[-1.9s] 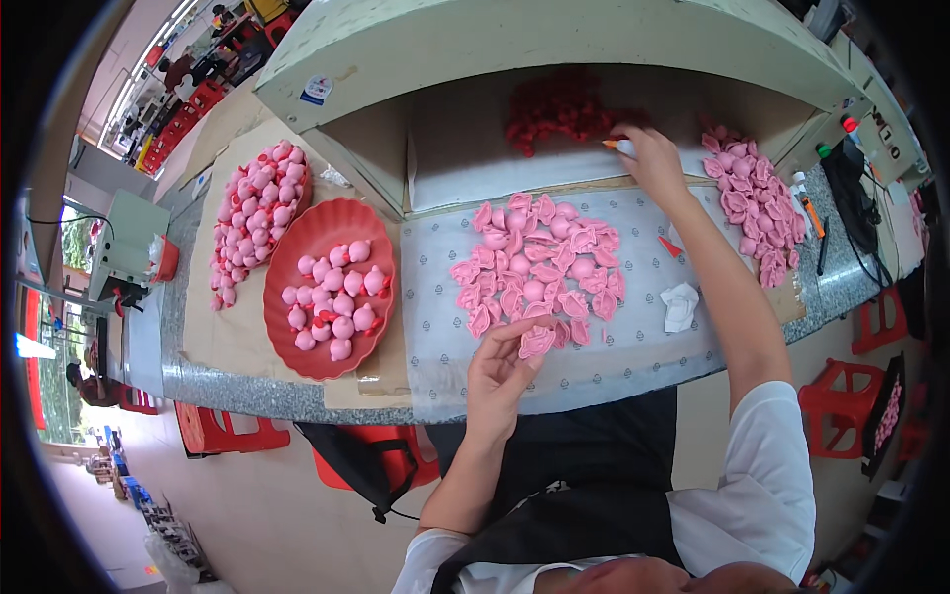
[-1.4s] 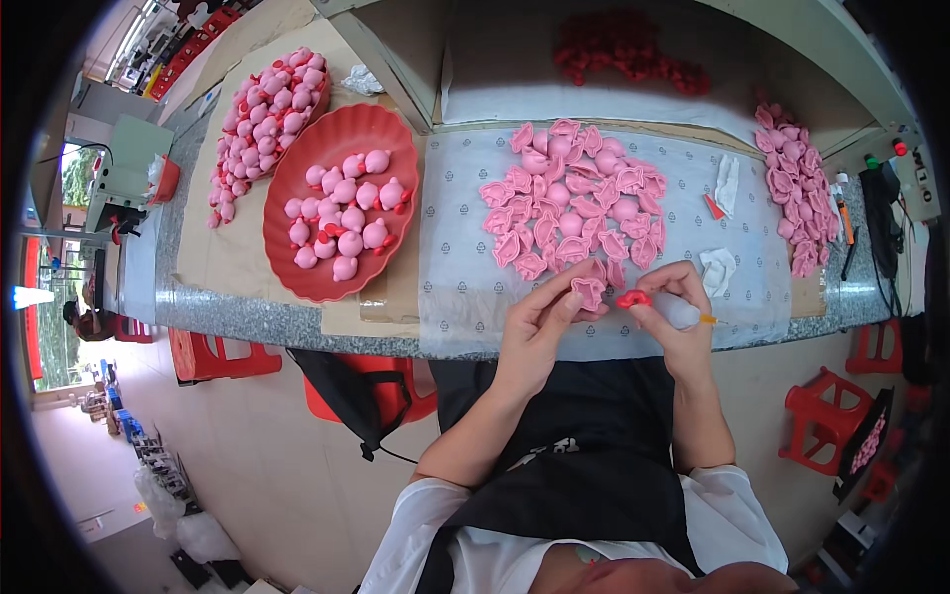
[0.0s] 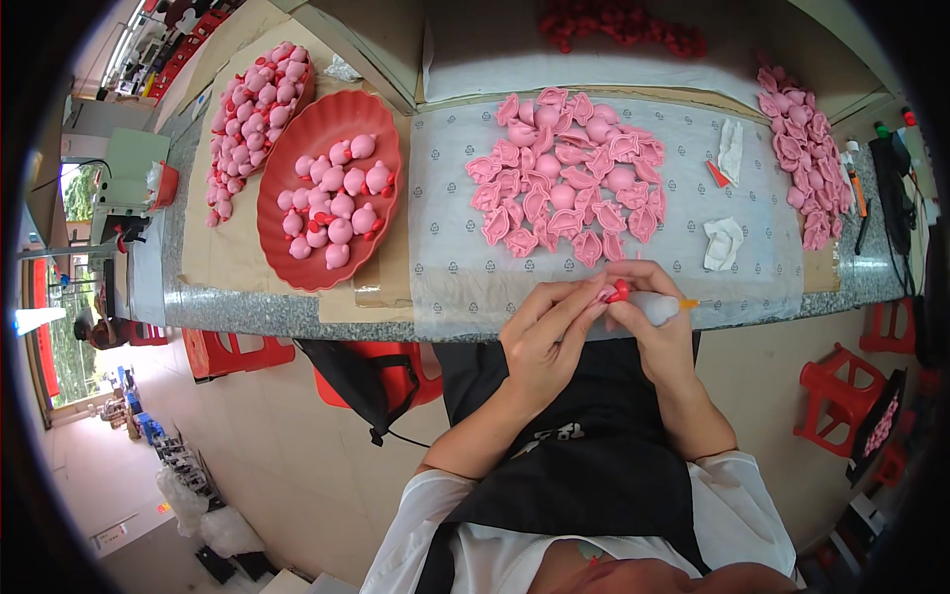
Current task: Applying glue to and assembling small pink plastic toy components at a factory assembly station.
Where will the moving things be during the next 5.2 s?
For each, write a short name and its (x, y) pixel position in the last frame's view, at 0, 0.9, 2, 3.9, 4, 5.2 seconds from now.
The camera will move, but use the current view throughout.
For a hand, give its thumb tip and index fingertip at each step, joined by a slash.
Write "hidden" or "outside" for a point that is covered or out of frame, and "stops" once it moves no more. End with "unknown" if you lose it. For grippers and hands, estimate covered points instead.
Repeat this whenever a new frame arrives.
translucent glue bottle with orange nozzle: (658, 307) (643, 335) (657, 326) (677, 364) (677, 364) (669, 364)
pink toy half shell: (606, 294) (591, 320) (613, 315) (612, 299) stops
small red toy feet piece: (619, 291) (613, 319) (626, 316) (602, 321) stops
left hand: (597, 304)/(598, 275) (591, 317)/(584, 312) (614, 305)/(595, 319) (578, 304)/(617, 267) unknown
right hand: (615, 303)/(623, 267) (600, 343)/(605, 312) (611, 334)/(620, 313) (632, 390)/(690, 348) stops

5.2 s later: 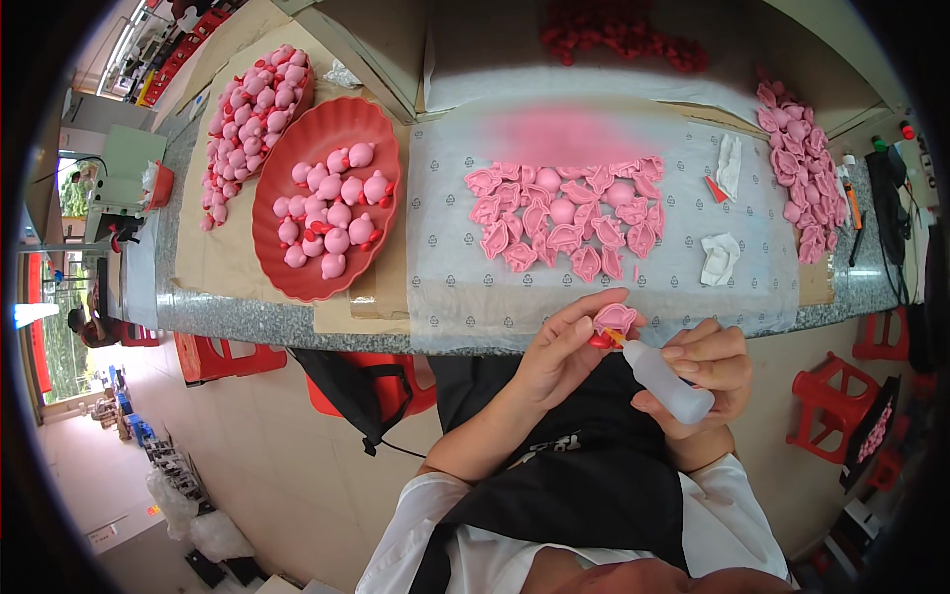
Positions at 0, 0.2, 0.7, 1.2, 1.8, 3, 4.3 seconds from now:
translucent glue bottle with orange nozzle: (667, 382) (672, 378) (685, 368) (698, 367) (679, 375) (691, 369) (673, 378)
right hand: (623, 405)/(682, 368) (624, 399)/(684, 366) (641, 384)/(699, 352) (653, 384)/(713, 354) (635, 397)/(695, 362) (644, 387)/(706, 351) (628, 395)/(683, 367)

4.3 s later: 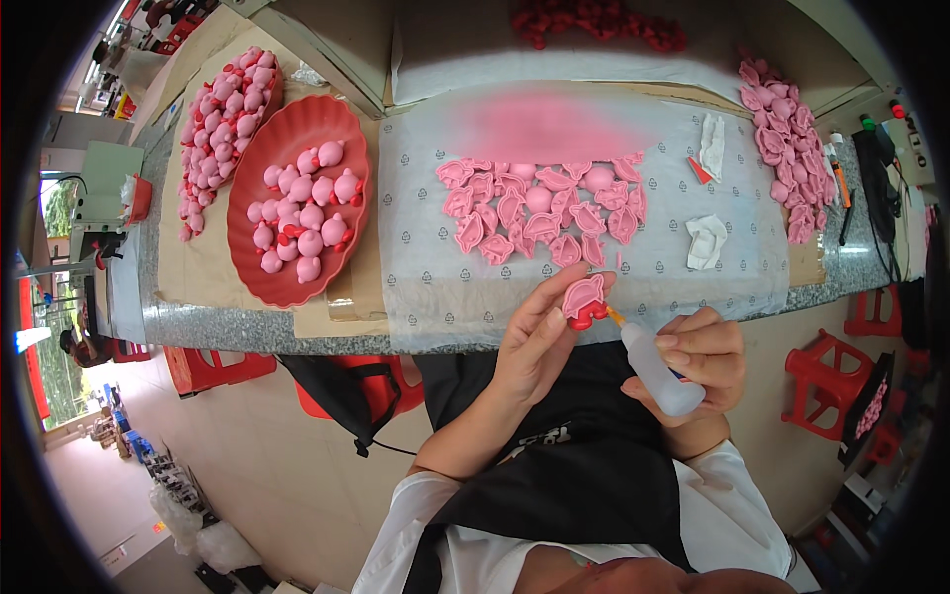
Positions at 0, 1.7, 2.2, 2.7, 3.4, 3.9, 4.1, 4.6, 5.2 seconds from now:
translucent glue bottle with orange nozzle: (661, 370) (666, 382) (664, 383) (653, 383) (659, 368) (783, 145) (745, 110) (758, 218) (762, 269)
pink toy half shell: (583, 296) (582, 296) (585, 299) (584, 299) (584, 299) (532, 270) (547, 277) (569, 279) (596, 281)
small red toy feet piece: (588, 315) (587, 316) (590, 319) (590, 320) (590, 321) (539, 291) (556, 296) (575, 299) (598, 303)
rounded pink toy half shell: hidden hidden hidden hidden hidden hidden hidden (741, 200) (721, 247)
right hand: (614, 389)/(671, 358) (622, 411)/(683, 373) (619, 411)/(680, 374) (609, 410)/(668, 374) (614, 393)/(677, 352) (766, 151)/(771, 120) (758, 121)/(751, 83) (742, 219)/(750, 194) (721, 263)/(731, 228)

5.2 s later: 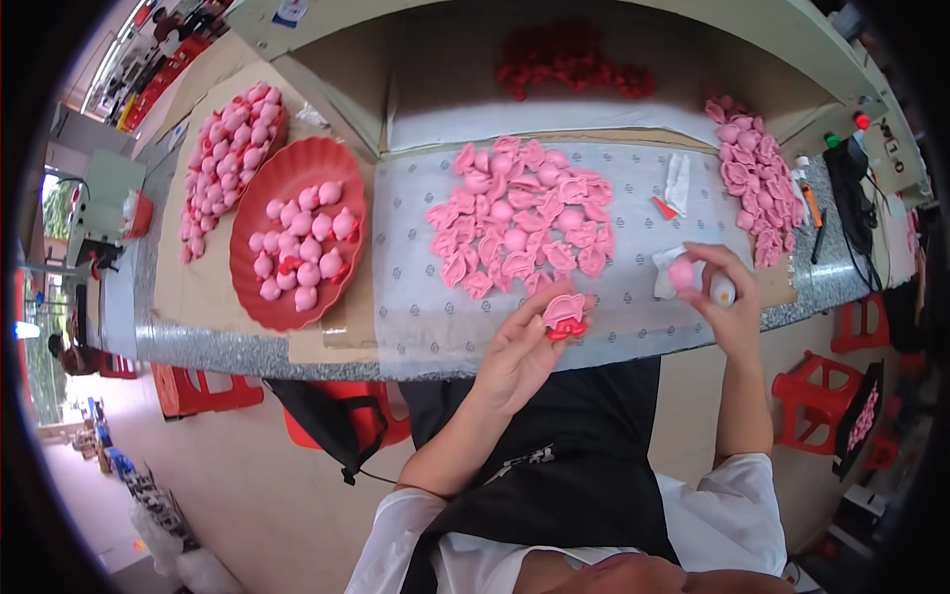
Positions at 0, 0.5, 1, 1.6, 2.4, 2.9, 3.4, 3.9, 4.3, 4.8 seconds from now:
translucent glue bottle with orange nozzle: (721, 290) (637, 347) (635, 336) (605, 336) (609, 373) (594, 354) (599, 356) (632, 342) (690, 294) (615, 323)
pink toy half shell: (563, 310) (575, 330) (580, 344) (561, 343) (556, 357) (532, 352) (530, 350) (560, 339) (559, 308) (557, 312)
small red toy feet piece: (566, 330) (573, 353) (583, 366) (576, 360) (541, 366) hidden hidden hidden (567, 326) (573, 345)
rounded pink toy half shell: (681, 273) (584, 336) (590, 344) (571, 340) (564, 362) (536, 352) (534, 349) (565, 340) (562, 307) (560, 311)
crumpled white tissue: (665, 270) (665, 270) (665, 270) (665, 270) (665, 270) (665, 270) (665, 270) (665, 270) (663, 275) (571, 317)
left hand: (533, 318)/(556, 279) (562, 337)/(579, 294) (568, 352)/(573, 293) (569, 366)/(584, 328) (559, 377)/(557, 354) (516, 360)/(518, 344) (510, 360)/(510, 340) (570, 362)/(560, 320) (536, 305)/(566, 288) (550, 320)/(571, 302)
right hand: (682, 288)/(690, 255) (591, 359)/(588, 319) (596, 372)/(586, 329) (593, 340)/(560, 337) (559, 382)/(570, 343) (536, 373)/(551, 344) (546, 362)/(557, 352) (597, 348)/(604, 329) (667, 292)/(670, 272) (574, 322)/(582, 312)

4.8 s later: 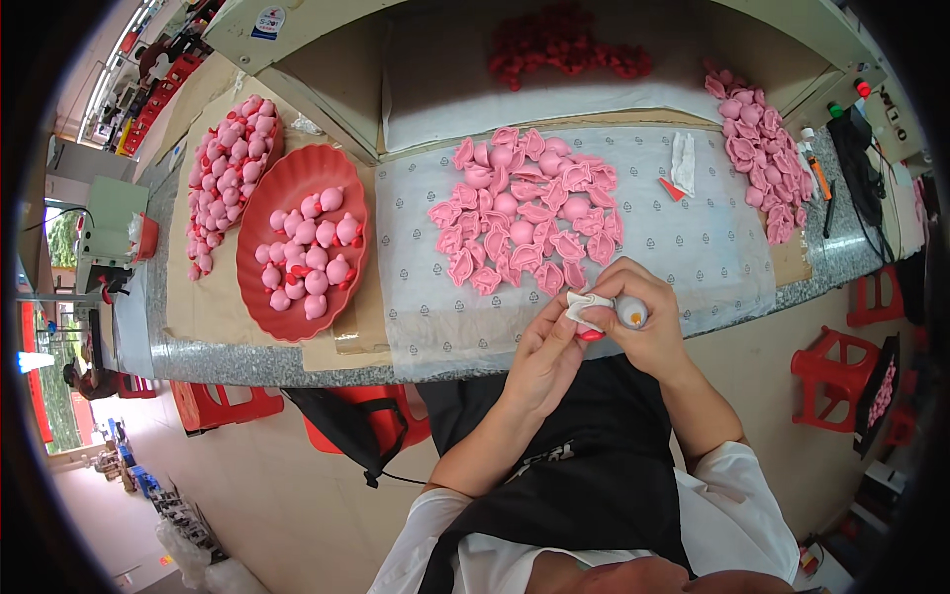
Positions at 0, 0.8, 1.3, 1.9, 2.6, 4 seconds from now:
translucent glue bottle with orange nozzle: (631, 312) (690, 299) (620, 338) (694, 288) (654, 339) (678, 203)
pink toy half shell: (572, 304) (570, 310) (580, 315) (593, 322) (584, 329) (358, 269)
small red toy feet piece: (589, 336) (550, 318) (570, 327) hidden hidden hidden
rounded pink toy half shell: (575, 302) (573, 308) (583, 313) (597, 320) (587, 329) (361, 269)
crumpled white tissue: (586, 307) (647, 282) (586, 310) (657, 265) stops
left hand: (565, 312)/(586, 292) (592, 326)/(572, 288) (581, 323)/(570, 306) (599, 344)/(585, 313) (575, 344)/(575, 312) (364, 276)/(349, 256)
right hand: (590, 313)/(597, 302) (641, 295)/(658, 276) (588, 313)/(603, 308) (665, 281)/(672, 262) (600, 348)/(610, 329) (636, 210)/(633, 175)

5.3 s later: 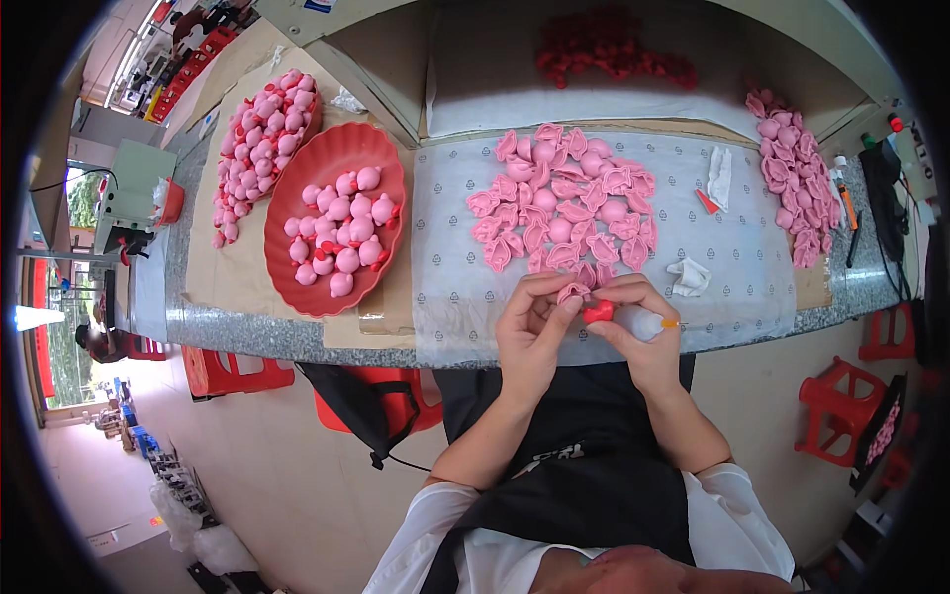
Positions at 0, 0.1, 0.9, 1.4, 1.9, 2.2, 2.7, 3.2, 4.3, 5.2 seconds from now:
translucent glue bottle with orange nozzle: (643, 322) (643, 317) (644, 318) (644, 340) (646, 321) (643, 320) (728, 336) (660, 388) (651, 390) (667, 376)
pink toy half shell: (573, 296) (576, 300) (588, 306) (595, 327) (600, 330) (571, 306) (590, 322) stops
small red toy feet piece: (598, 312) (601, 307) (609, 302) (612, 329) (617, 325) (584, 323) (586, 343) stops
left hand: (568, 298)/(565, 277) (576, 307)/(569, 283) (584, 317)/(580, 291) (594, 325)/(592, 318) (594, 356)/(596, 308) (564, 335)/(566, 279) (559, 327)/(592, 293) (566, 334)/(601, 304) (570, 335)/(605, 308) (565, 337)/(597, 305)
right hand: (591, 329)/(601, 296) (593, 324)/(604, 291) (596, 322)/(603, 293) (599, 342)/(607, 321) (613, 331)/(618, 321) (635, 334)/(635, 298) (711, 364)/(744, 316) (613, 415)/(671, 370) (607, 418)/(664, 378) (619, 395)/(675, 359)

